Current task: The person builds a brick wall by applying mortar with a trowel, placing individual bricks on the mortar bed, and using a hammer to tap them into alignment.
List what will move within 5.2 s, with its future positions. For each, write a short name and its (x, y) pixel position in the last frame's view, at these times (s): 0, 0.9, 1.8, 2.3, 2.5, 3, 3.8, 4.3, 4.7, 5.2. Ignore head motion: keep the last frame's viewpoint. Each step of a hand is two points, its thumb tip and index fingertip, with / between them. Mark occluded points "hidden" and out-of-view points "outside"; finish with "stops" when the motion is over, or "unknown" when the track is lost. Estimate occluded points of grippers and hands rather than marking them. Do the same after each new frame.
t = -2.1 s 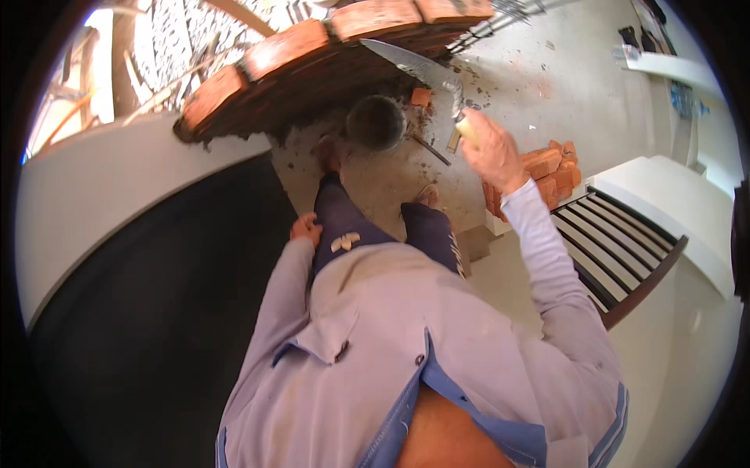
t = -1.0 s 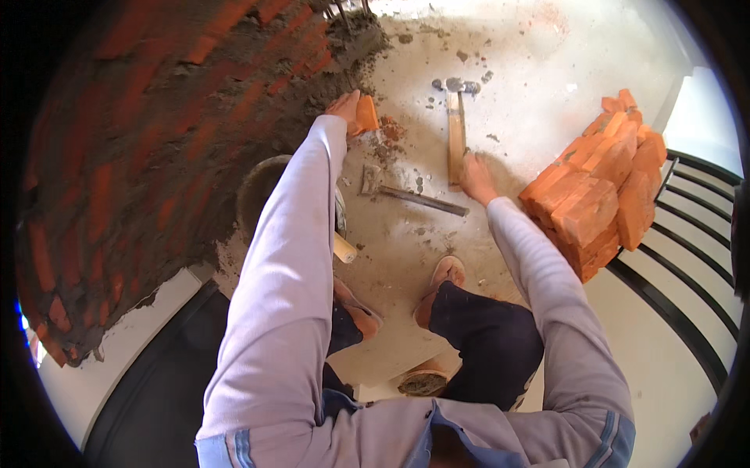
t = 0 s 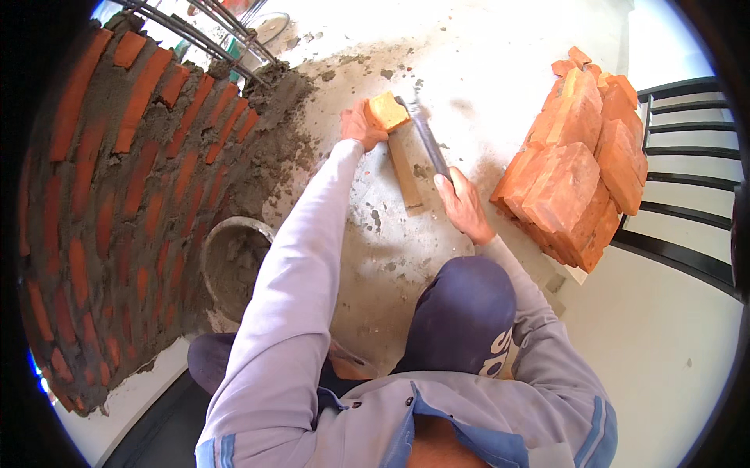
brick hammer with dark metal handle: (429, 143) (516, 102) (424, 147) (366, 187) (374, 198) stops
orange brick piece: (387, 112) (388, 116) (381, 124) (296, 113) (284, 134) (317, 170) (279, 192) (240, 217) stops
small orange brick piece: hidden hidden (432, 109) (432, 109) (464, 106) (324, 151) hidden hidden hidden hidden
left hand: (384, 138)/(364, 101) (378, 123)/(376, 119) (372, 123)/(369, 123) (283, 118)/(294, 111) (262, 140)/(281, 125) (309, 167)/(304, 156) unknown
right hand: (440, 175)/(445, 188) (476, 144)/(453, 147) (433, 173)/(440, 181) (395, 203)/(405, 198) (434, 128)/(453, 104) (338, 137)/(326, 125) unknown

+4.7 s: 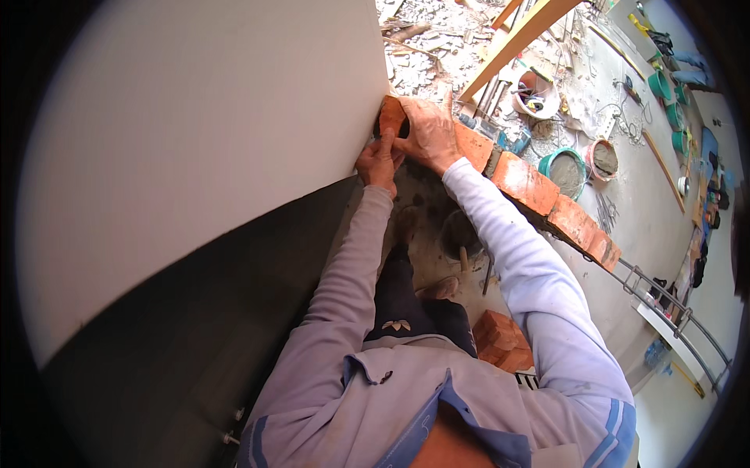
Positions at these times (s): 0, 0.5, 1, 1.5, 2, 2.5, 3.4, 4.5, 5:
steel trowel with wooden handle: (462, 250) (462, 250) (462, 250) (462, 250) (471, 290) (427, 130) (415, 121) (474, 107) (495, 302)
left hand: (392, 132)/(394, 140) (392, 128)/(394, 138) (394, 158)/(389, 130) (420, 237)/(416, 230) (360, 143)/(359, 150) (394, 121)/(390, 133) (386, 127)/(384, 136) (384, 125)/(388, 137) (430, 246)/(425, 243)
right hand: (390, 133)/(402, 97) (392, 131)/(405, 96) (469, 263)/(471, 253) (449, 261)/(460, 260) (480, 314)/(472, 310) (435, 180)/(432, 183) (433, 172)/(427, 178) (529, 89)/(541, 104) (513, 348)/(512, 338)

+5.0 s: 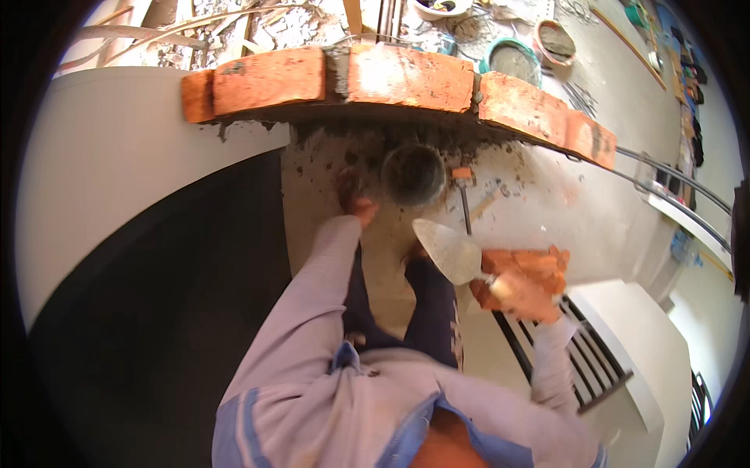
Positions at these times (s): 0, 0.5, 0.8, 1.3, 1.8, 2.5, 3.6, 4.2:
steel trowel with wooden handle: (457, 257) (491, 265) (473, 266) (392, 315) (346, 324) (425, 80) (343, 81) (383, 111)
mortar bucket: (414, 175) (407, 167) (417, 272) (372, 431) (318, 420) (277, 256) (244, 239) (240, 249)
left hand: (376, 205)/(372, 204) (390, 187)/(381, 189) (369, 245)/(359, 252) (300, 371)/(291, 372) (257, 347)/(253, 350) (244, 245)/(261, 265) (226, 224)/(229, 241) (217, 233)/(224, 255)
right hand: (505, 309)/(502, 294) (491, 299)/(497, 291) (499, 294)/(502, 284) (430, 341)/(433, 329) (390, 359)/(399, 346) (487, 164)/(470, 149) (352, 128)/(368, 147) (424, 165)/(437, 148)

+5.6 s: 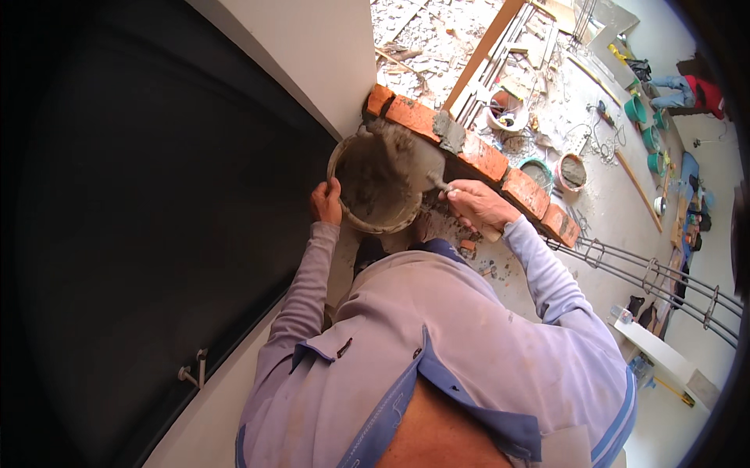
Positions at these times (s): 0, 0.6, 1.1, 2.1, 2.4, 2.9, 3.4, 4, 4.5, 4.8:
steel trowel with wooden handle: (422, 167) (417, 122) (407, 132) (418, 133) (420, 131) (387, 186) (387, 230) (401, 152) (418, 149) (410, 147)
mortar bucket: (375, 184) (352, 198) (347, 192) (347, 187) (351, 193) (360, 200) (374, 206) (336, 231) (345, 216) (350, 220)
left hand: (334, 177)/(330, 197) (319, 192)/(312, 207) (320, 184)/(310, 198) (318, 180)/(309, 195) (322, 185)/(312, 196) (336, 175)/(321, 190) (335, 198)/(334, 212) (308, 236)/(311, 244) (313, 215)/(311, 226) (319, 218)/(314, 231)
right hand: (449, 196)/(448, 206) (417, 144)/(417, 150) (415, 149)/(412, 162) (418, 161)/(427, 165) (427, 156)/(437, 160) (406, 198)/(410, 196) (435, 233)/(431, 229) (434, 171)/(438, 163) (427, 166)/(435, 158) (427, 180)/(428, 171)

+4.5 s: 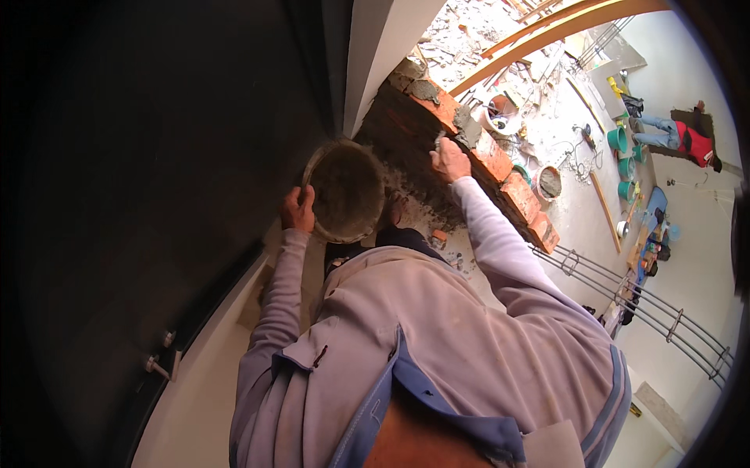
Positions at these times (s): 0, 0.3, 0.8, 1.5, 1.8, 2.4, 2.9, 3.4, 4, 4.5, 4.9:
steel trowel with wooden handle: (427, 135) (419, 130) (425, 131) (392, 180) (384, 198) (451, 107) (433, 119) (444, 127) (453, 92) (457, 182) (428, 212)
mortar bucket: (345, 191) (349, 195) (345, 200) (376, 185) (395, 176) (380, 170) (372, 169) (358, 165) (365, 168) (388, 175) (426, 209)
left hand: (310, 184)/(304, 197) (317, 188)/(307, 202) (315, 191)/(303, 206) (353, 153)/(332, 170) (365, 150)/(347, 169) (347, 153)/(334, 172) (350, 148)/(334, 159) (337, 144)/(319, 153) (343, 149)/(323, 157) (378, 143)/(356, 148) (442, 167)/(418, 163)
right hand: (432, 153)/(442, 146) (430, 167)/(433, 158) (429, 153)/(437, 142) (411, 185)/(413, 186) (412, 209)/(413, 208) (460, 147)/(467, 139) (429, 142)/(433, 149) (443, 165)/(454, 163) (465, 120)/(467, 112) (458, 223)/(466, 217) (412, 247)/(413, 245)

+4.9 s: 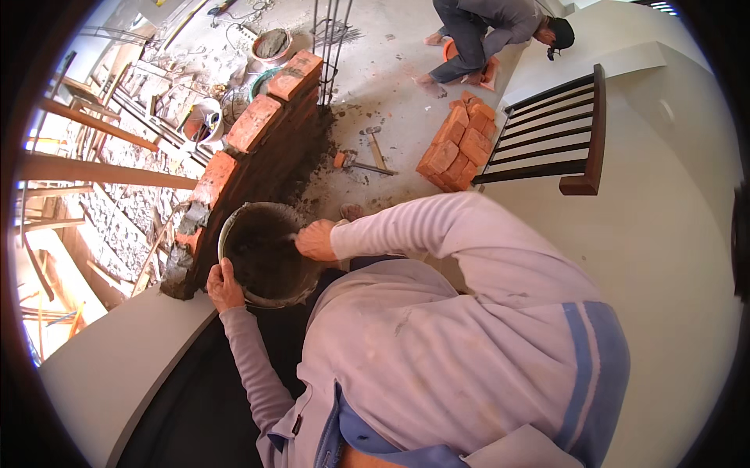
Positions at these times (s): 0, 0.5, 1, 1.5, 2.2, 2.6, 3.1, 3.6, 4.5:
steel trowel with wooden handle: (277, 240) (308, 218) (331, 228) (304, 190) (247, 117) (265, 125) (266, 147) (229, 107) (301, 104)
mortar bucket: (268, 254) (300, 223) (305, 216) (278, 202) (280, 229) (283, 217) (272, 230) (267, 230) (277, 222)
left hand: (223, 256)/(228, 276) (256, 224)/(255, 242) (273, 212)/(273, 229) (244, 235)/(259, 247) (257, 262)/(273, 273) (256, 235)/(267, 245) (258, 240)/(261, 253) (259, 239)/(257, 250) (261, 228)/(258, 240)
right hand: (313, 251)/(313, 246) (354, 209)/(346, 203) (366, 218)/(361, 210) (344, 167)/(335, 170) (284, 125)/(282, 115) (287, 128)/(292, 123) (287, 160)/(299, 154) (265, 103)/(256, 96) (348, 101)/(339, 97)

